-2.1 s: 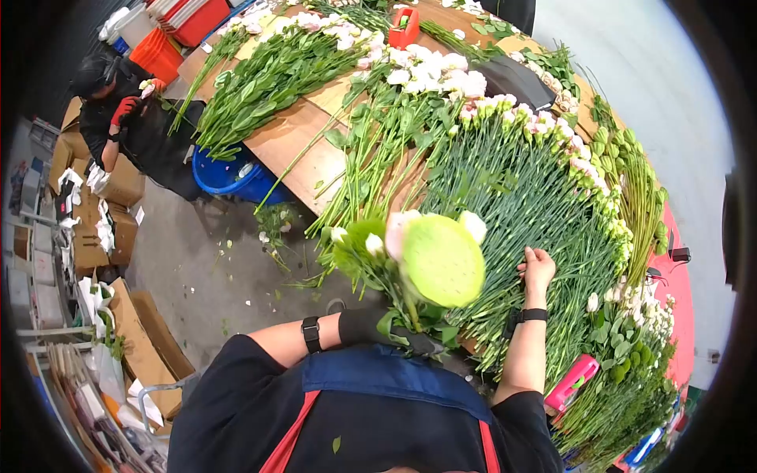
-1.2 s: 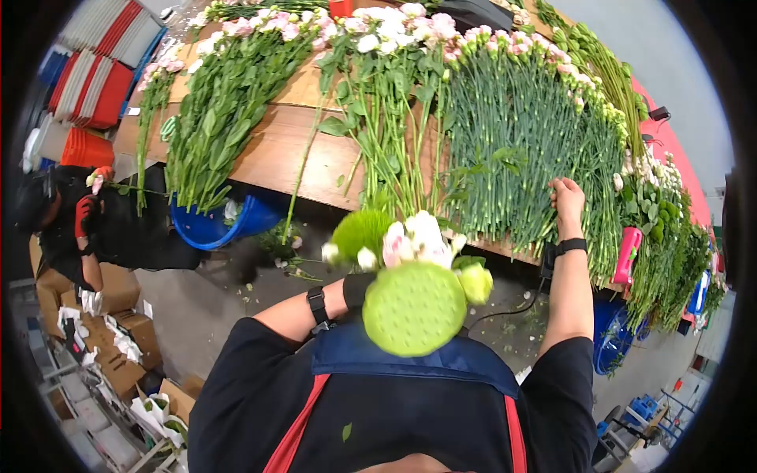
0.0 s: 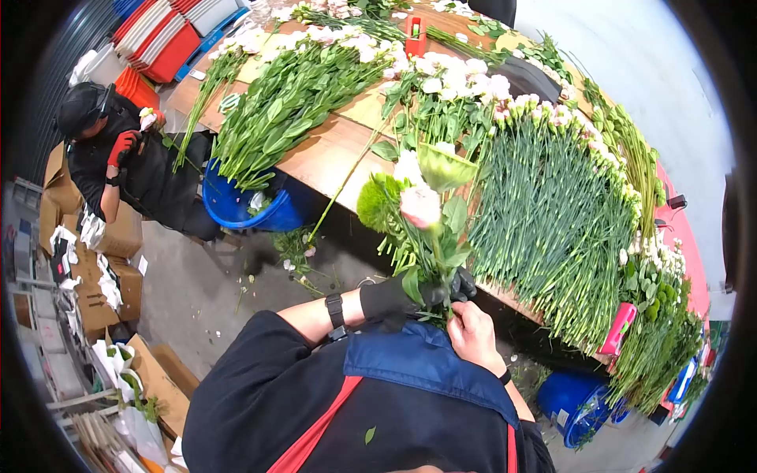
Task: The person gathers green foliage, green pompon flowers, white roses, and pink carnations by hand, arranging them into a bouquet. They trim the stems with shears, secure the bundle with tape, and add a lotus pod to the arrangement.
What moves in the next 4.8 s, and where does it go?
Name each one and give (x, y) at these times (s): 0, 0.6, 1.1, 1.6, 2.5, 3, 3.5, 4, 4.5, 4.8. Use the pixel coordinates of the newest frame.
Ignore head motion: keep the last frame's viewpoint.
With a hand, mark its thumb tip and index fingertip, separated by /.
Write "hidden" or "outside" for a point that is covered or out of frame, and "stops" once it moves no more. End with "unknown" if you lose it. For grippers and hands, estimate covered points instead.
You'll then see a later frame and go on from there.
mixed bouquet with lotus pod: (426, 236) (369, 276) (401, 296) (446, 332) (287, 219) (258, 223) (242, 221) (315, 207) (459, 304) (542, 374)
pink carnation stem: (433, 254) (344, 306) (391, 337) (428, 375) hidden hidden hidden hidden hidden hidden
pale pink lisianthus stem: (370, 144) (370, 144) (370, 144) (370, 144) (370, 144) (370, 144) (381, 147) (396, 177) (478, 285) hidden
left hand: (449, 300)/(463, 286) (404, 301)/(421, 289) (402, 300)/(421, 296) (423, 320)/(438, 327) (322, 234)/(335, 237) (289, 231)/(303, 233) (273, 231)/(289, 233) (345, 235)/(367, 230) (476, 351)/(476, 347) (520, 421)/(525, 413)
right hand: (451, 318)/(452, 310) (403, 309)/(407, 280) (371, 308)/(374, 256) (419, 329)/(429, 299) (432, 178)/(435, 181) (375, 162)/(379, 163) (379, 133)/(376, 133) (405, 291)/(401, 285) (447, 384)/(468, 363) (482, 410)/(492, 402)

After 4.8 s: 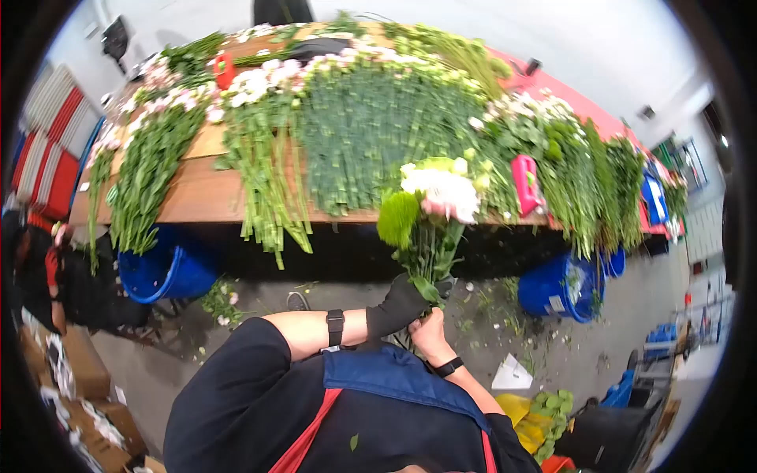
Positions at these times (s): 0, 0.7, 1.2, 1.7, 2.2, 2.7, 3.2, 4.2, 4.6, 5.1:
mixed bouquet with lotus pod: (431, 242) (517, 229) (493, 204) (491, 221) (531, 226) (519, 231) (527, 215) (559, 212) (577, 192) (640, 178)
left hand: (442, 297)/(443, 288) (561, 273)/(558, 269) (553, 219)/(566, 208) (542, 217)/(530, 212) (574, 211)/(561, 215) (561, 216)/(544, 215) (561, 210)/(544, 202) (581, 209)/(573, 194) (613, 206)/(617, 196) (626, 196)/(631, 185)
right hand: (406, 316)/(410, 303) (533, 293)/(538, 283) (555, 229)/(553, 225) (538, 194)/(538, 199) (558, 212)/(550, 210) (539, 226)/(534, 216) (567, 192)/(559, 199) (586, 211)/(581, 208) (619, 248)/(624, 239) (649, 201)/(650, 202)

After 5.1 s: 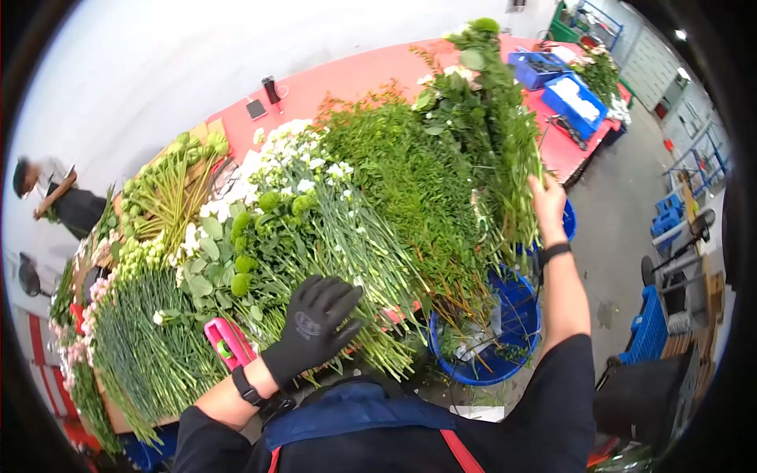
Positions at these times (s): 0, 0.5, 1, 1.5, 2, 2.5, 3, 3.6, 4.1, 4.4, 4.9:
mixed bouquet with lotus pod: (506, 124) (504, 145) stops
green leafy foliage sprig: hidden (454, 194) (452, 214) (288, 344) (269, 357) (238, 336) (235, 364) (271, 346) (273, 340) (271, 343) (274, 331)
white spray carnation stem: hidden hidden hidden hidden hidden hidden (350, 248) (351, 237) (347, 223) (323, 195) (272, 275)
white spray carnation stem: hidden hidden hidden hidden hidden hidden hidden hidden hidden (318, 184) (268, 248)
left hand: (358, 325)/(361, 293) (325, 348)/(318, 317) (309, 372)/(302, 344) (299, 356)/(306, 335) (282, 375)/(287, 359) (192, 330)/(202, 313) (235, 364)/(259, 350) (279, 353)/(289, 345) (289, 355)/(294, 341) (286, 354)/(291, 340) (285, 350)/(290, 330)
right hand: (530, 182)/(539, 175) (478, 207)/(480, 207) (466, 262)/(468, 257) (347, 400)/(345, 394) (366, 340)/(366, 334) (394, 324)/(393, 320) (357, 281)/(362, 276) (369, 289)/(377, 278) (374, 288)/(380, 280) (361, 289)/(365, 282) (330, 333)/(329, 324)

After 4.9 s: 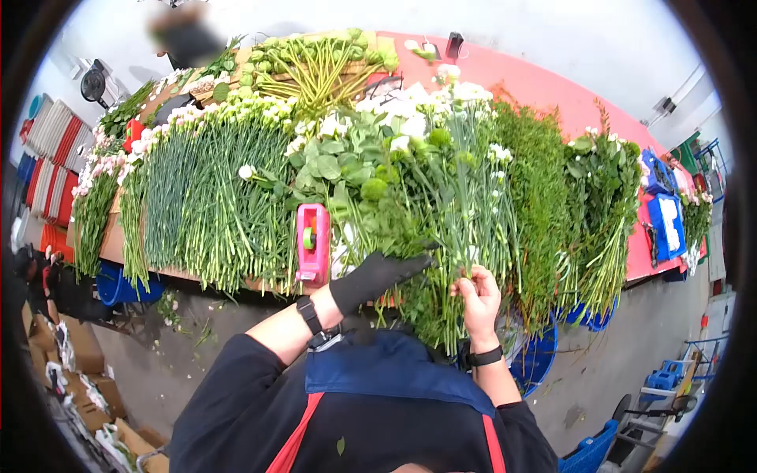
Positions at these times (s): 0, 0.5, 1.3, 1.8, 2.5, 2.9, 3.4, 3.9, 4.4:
green leafy foliage sprig: (408, 251) (398, 255) (384, 252) (388, 265) (371, 249) (337, 266) (314, 272) (275, 277) (226, 287)
white spray carnation stem: (447, 201) (417, 224) (375, 222) (374, 232) (363, 226) (331, 249) (310, 249) (260, 262) (215, 271)
white spray carnation stem: (455, 177) (438, 197) (534, 180) (418, 219) (386, 235) (339, 258) (322, 256) (273, 264) (230, 272)
green pompon flower stem: hidden hidden hidden hidden hidden (473, 243) (458, 232) (274, 254) (209, 255)
left hand: (414, 274)/(428, 258) (399, 250)/(412, 234) (391, 255)/(408, 231) (381, 285)/(410, 249) (360, 211)/(372, 199) (335, 232)/(354, 225) (339, 265)/(357, 260) (289, 268)/(307, 255) (243, 289)/(254, 278)
right hand: (463, 280)/(466, 272) (451, 288)/(448, 280) (509, 264)/(513, 261) (437, 311)/(441, 301) (432, 288)/(430, 268) (402, 320)/(401, 320) (462, 247)/(464, 246) (345, 307)/(349, 305) (327, 230)/(339, 221)

